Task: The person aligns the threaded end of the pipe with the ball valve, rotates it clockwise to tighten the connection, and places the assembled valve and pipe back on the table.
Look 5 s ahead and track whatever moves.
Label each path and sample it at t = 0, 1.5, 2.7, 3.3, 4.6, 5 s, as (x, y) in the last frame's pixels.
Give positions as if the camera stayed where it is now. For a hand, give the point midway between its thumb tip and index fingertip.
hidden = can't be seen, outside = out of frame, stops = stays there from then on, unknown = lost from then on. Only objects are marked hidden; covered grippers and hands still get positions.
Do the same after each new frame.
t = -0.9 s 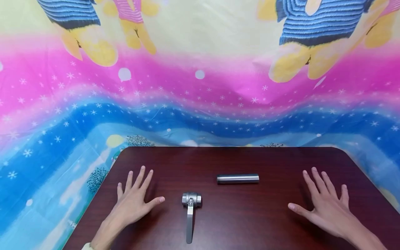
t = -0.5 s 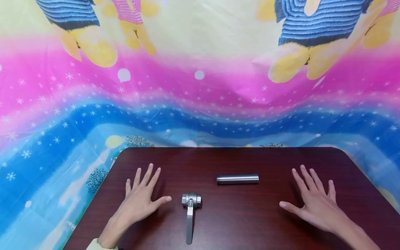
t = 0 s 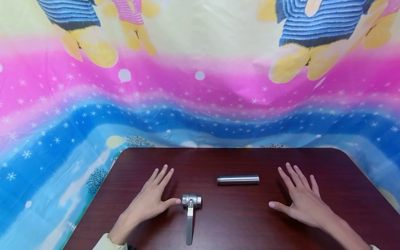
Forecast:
steel ball valve with lever handle: (191, 204) (192, 202) (192, 186) (193, 185) (190, 179) (191, 176)
threaded steel pipe: (238, 180) (238, 180) (238, 180) (238, 180) (250, 179) (250, 175)
left hand: (178, 184) (192, 197) (193, 181) (195, 180) (191, 176) (193, 173)
right hand: (277, 185) (250, 180) (245, 178) (241, 180) (255, 180) (256, 175)

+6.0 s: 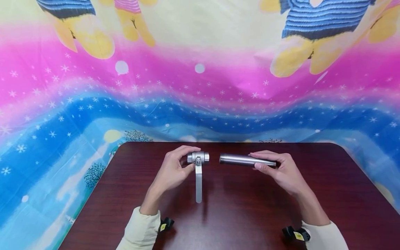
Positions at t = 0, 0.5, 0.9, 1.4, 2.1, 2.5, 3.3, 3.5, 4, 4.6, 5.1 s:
threaded steel pipe: (248, 161) (243, 158) (243, 159) stops
left hand: (200, 158) (207, 156) (209, 158) (208, 158) (206, 157) stops
right hand: (255, 161) (251, 158) (250, 158) (250, 158) (249, 157) (249, 157) (249, 159) (249, 157) (248, 161) (249, 158) (247, 161)

